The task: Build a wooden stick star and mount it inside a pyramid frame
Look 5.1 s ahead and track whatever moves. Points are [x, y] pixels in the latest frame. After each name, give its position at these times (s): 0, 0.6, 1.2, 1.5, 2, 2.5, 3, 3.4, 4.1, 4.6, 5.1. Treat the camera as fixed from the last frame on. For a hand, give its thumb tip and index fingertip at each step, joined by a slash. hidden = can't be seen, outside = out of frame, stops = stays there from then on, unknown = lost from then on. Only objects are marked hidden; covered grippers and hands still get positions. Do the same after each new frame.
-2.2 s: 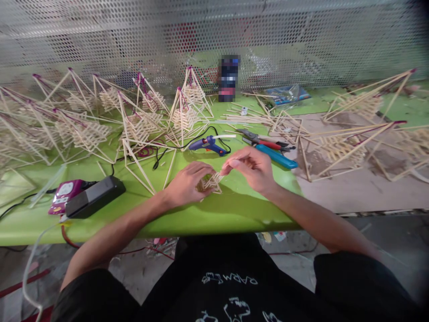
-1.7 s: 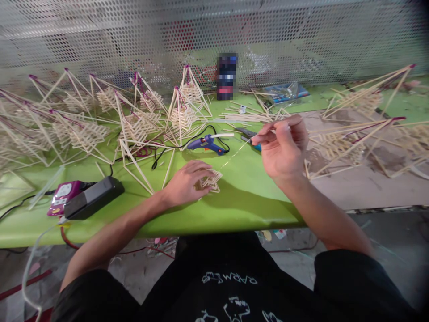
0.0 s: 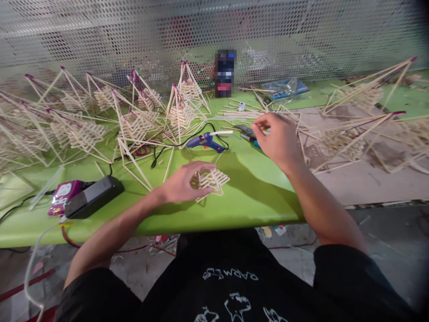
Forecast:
small layered wooden stick star: [211, 181] [207, 178] [210, 186] [211, 189] [213, 191] [213, 191] [214, 190] [212, 191] [208, 192] stops
thin pale wire string: [235, 148] hidden hidden hidden hidden hidden hidden hidden [214, 172] [223, 164] [236, 152]
left hand: [211, 190]/[215, 167] [208, 180]/[212, 165] [212, 192]/[214, 174] [213, 196]/[216, 176] [214, 200]/[217, 181] [215, 201]/[220, 177] [217, 199]/[219, 177] [212, 183]/[216, 178] [214, 185]/[218, 178] [210, 186]/[216, 181] [209, 187]/[212, 182]
right hand: [252, 126]/[251, 125] [229, 157]/[229, 158] [218, 178]/[214, 176] [218, 178]/[214, 175] [219, 178]/[215, 175] [218, 178]/[216, 175] [218, 177]/[214, 172] [219, 175]/[214, 171] [222, 171]/[217, 169] [237, 158]/[228, 159] [269, 123]/[263, 114]

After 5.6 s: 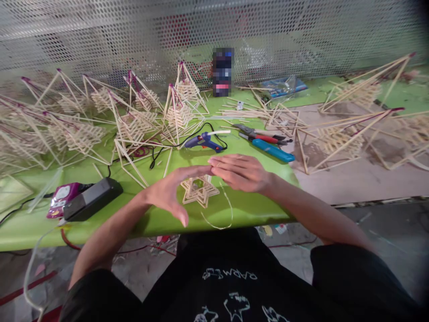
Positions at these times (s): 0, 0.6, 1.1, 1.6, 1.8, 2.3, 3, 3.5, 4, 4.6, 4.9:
small layered wooden stick star: [199, 189] [199, 189] [199, 188] [200, 188] [200, 188] [199, 188] [202, 180] [205, 179] [203, 181] stops
thin pale wire string: [231, 213] [227, 216] [210, 202] [220, 177] [225, 175] [230, 222] [198, 248] [225, 182] [236, 160] [229, 176] [224, 204]
left hand: [197, 223]/[217, 170] [213, 185]/[211, 185] [212, 191]/[212, 192] [211, 193]/[210, 198] [212, 196]/[211, 202] [191, 192]/[206, 173] [202, 196]/[207, 165] [204, 195]/[208, 161] [204, 194]/[207, 162] [205, 191]/[206, 168] [204, 189]/[209, 177]
right hand: [221, 175]/[212, 170] [214, 182]/[202, 179] [220, 172]/[219, 167] [232, 159]/[234, 146] [235, 153]/[237, 143] [228, 159]/[225, 153] [220, 179]/[213, 175] [219, 182]/[215, 182] [215, 175]/[212, 173] [212, 175]/[209, 174] [212, 178]/[210, 178]

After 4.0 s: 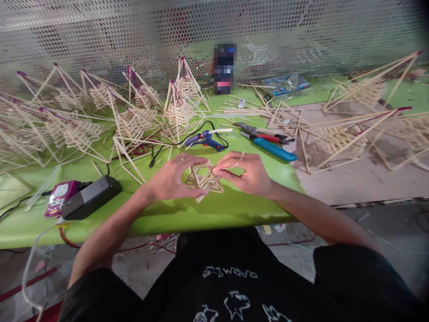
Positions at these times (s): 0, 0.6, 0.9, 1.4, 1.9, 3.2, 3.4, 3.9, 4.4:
small layered wooden stick star: [204, 180] [204, 180] [203, 181] [202, 180] [203, 179] [203, 177] [204, 175] [206, 170] [210, 181]
thin pale wire string: [238, 159] [230, 175] [225, 203] [238, 201] [250, 214] [218, 161] [213, 154] [204, 147] [208, 145]
left hand: [205, 194]/[208, 161] [206, 191]/[206, 166] [205, 188]/[210, 176] [201, 188]/[209, 179] [202, 189]/[210, 179] [201, 182]/[202, 173] [200, 179]/[200, 171] [198, 176]/[198, 168] [206, 188]/[208, 178]
right hand: [216, 174]/[213, 172] [213, 174]/[210, 173] [212, 177]/[211, 177] [215, 177]/[212, 173] [217, 175]/[216, 174] [218, 173]/[212, 157] [223, 164]/[218, 152] [225, 157]/[225, 167] [218, 171]/[215, 169]

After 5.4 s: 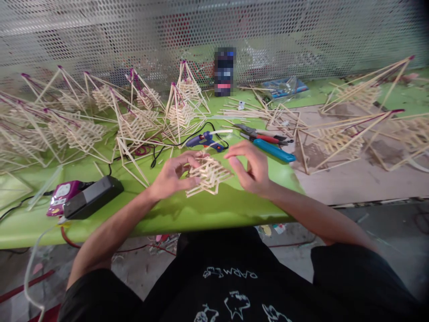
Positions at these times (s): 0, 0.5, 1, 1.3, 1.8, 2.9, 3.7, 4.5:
small layered wooden stick star: [207, 174] [209, 171] [208, 170] [204, 167] [200, 165] [209, 170] [212, 167] [214, 167]
thin pale wire string: [220, 140] [208, 141] [210, 142] [216, 153] [224, 166] [183, 210] [201, 219] [226, 220]
left hand: [202, 181]/[200, 173] [200, 178]/[197, 169] [199, 177]/[196, 167] [197, 175]/[197, 162] [191, 172]/[191, 158] [199, 180]/[202, 165] [203, 181]/[205, 163] [204, 183]/[204, 164]
right hand: [232, 160]/[226, 160] [208, 186]/[212, 190] [214, 185]/[218, 188] [225, 179]/[226, 181] [232, 172]/[231, 173] [206, 184]/[203, 183] [210, 173]/[214, 177] [211, 179]/[213, 175]

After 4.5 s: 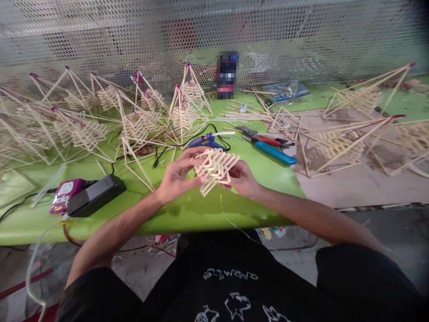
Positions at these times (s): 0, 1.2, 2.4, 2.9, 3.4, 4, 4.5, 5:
small layered wooden stick star: [217, 168] [215, 171] [217, 163] [215, 168] [215, 168] [203, 168] [206, 173] [211, 181]
thin pale wire string: [228, 220] hidden [207, 220] [193, 243] [190, 241] [204, 235] [200, 235] [198, 234]
left hand: [207, 183]/[208, 164] [205, 179]/[207, 163] [205, 171]/[210, 159] [216, 190]/[211, 162] [215, 190]/[210, 161] [195, 170]/[204, 157] [201, 182]/[207, 160] [207, 194]/[209, 164]
right hand: [214, 179]/[215, 176] [234, 163]/[232, 162] [219, 168]/[219, 172] [214, 180]/[213, 176] [212, 180]/[215, 179] [214, 185]/[204, 186] [212, 184]/[205, 179] [210, 188]/[212, 165]

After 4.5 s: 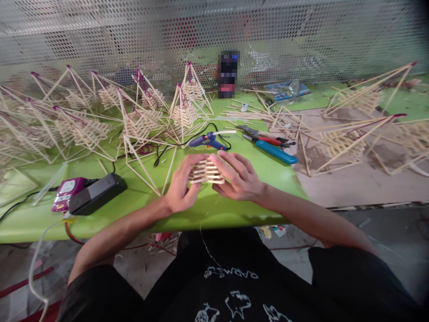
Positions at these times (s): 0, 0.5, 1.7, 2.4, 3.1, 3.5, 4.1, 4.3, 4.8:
small layered wooden stick star: [207, 172] [212, 179] [212, 158] [205, 155] [206, 159] [207, 163] [202, 153] stops
thin pale wire string: [201, 233] [200, 232] [197, 231] [251, 207] [235, 218] [232, 218] [250, 220] [313, 45] [306, 76]
left hand: [202, 180]/[208, 158] [208, 192]/[210, 163] [209, 175]/[203, 144] [202, 169]/[201, 139] [204, 175]/[202, 142] [207, 176]/[206, 148] [204, 166]/[197, 139] [205, 167]/[198, 140] [203, 163]/[194, 139]
right hand: [213, 182]/[206, 177] [211, 186]/[214, 164] [215, 172]/[205, 162] [225, 164]/[227, 165] [224, 171]/[225, 169] [226, 171]/[224, 169] [238, 157]/[230, 150] [244, 138]/[237, 140] [272, 112]/[264, 116]

